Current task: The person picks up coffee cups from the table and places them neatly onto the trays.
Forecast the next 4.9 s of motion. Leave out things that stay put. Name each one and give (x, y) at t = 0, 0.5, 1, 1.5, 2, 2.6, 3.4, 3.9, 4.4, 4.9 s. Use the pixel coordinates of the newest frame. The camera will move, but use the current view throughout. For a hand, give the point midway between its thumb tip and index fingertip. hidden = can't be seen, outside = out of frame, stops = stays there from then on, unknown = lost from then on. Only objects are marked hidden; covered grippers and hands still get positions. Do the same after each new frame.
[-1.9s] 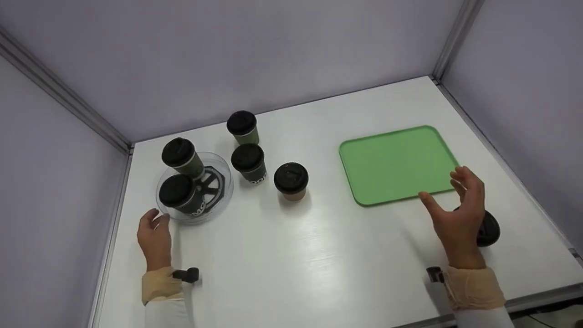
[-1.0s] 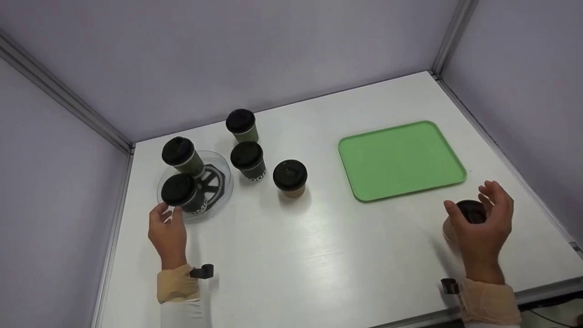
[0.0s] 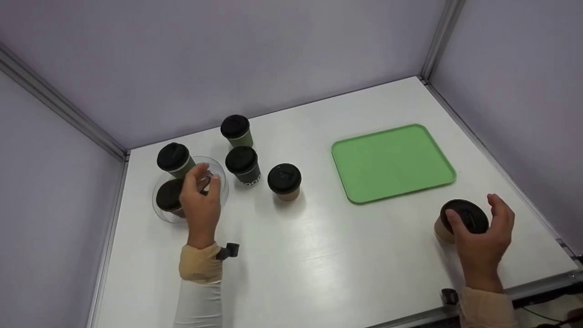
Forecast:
large brown paper cup with black lid: (459, 221) (459, 221) (459, 221) (459, 221) (457, 220) (451, 218) (445, 216) (442, 213) (441, 198) (426, 177)
left hand: (214, 169) (268, 158) (298, 162) (330, 169) (336, 172) (341, 177) (345, 182) stops
right hand: (467, 202) (468, 207) (468, 212) (468, 211) (465, 209) (460, 206) (453, 210) (451, 206) (450, 194) (436, 174)

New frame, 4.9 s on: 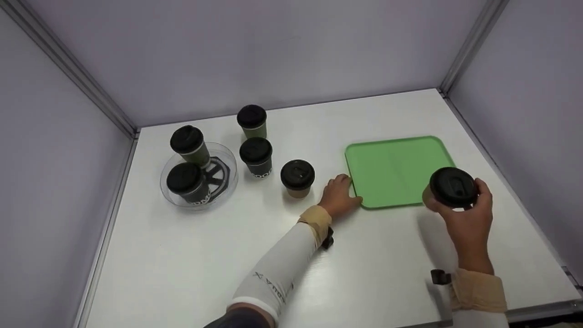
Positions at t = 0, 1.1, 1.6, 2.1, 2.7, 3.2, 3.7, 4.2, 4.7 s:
large brown paper cup with black lid: (449, 190) (400, 161) (381, 173) (423, 167) (448, 172) stops
right hand: (451, 188) (402, 158) (384, 167) (425, 162) (451, 166) (451, 169) (456, 171) (493, 163) (488, 168)

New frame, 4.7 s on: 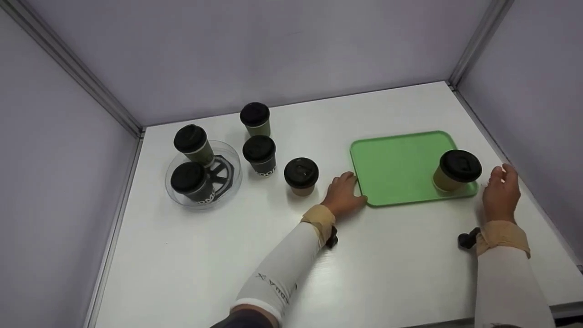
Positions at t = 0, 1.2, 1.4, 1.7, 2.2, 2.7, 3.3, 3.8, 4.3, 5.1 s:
brown paper cup with black lid: (302, 177) (302, 177) (302, 177) (302, 177) (302, 177) (302, 177) (302, 177) (310, 170) (324, 159) (363, 137)
left hand: (361, 185) (361, 189) (358, 190) (353, 188) (325, 174) (305, 170) (302, 170) (310, 163) (325, 152) (366, 132)
right hand: (499, 163) (473, 177) stops

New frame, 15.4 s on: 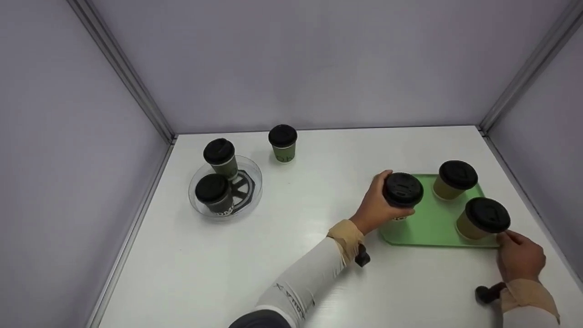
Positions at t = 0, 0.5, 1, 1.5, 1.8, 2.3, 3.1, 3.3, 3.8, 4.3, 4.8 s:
dark grey paper cup with white lettering and black lid: (400, 195) (410, 200) (415, 204) (419, 208) stops
left hand: (402, 188) (412, 192) (417, 198) (420, 202) (419, 204) (419, 205) (416, 203) (406, 204) (365, 188) (303, 150) (283, 138)

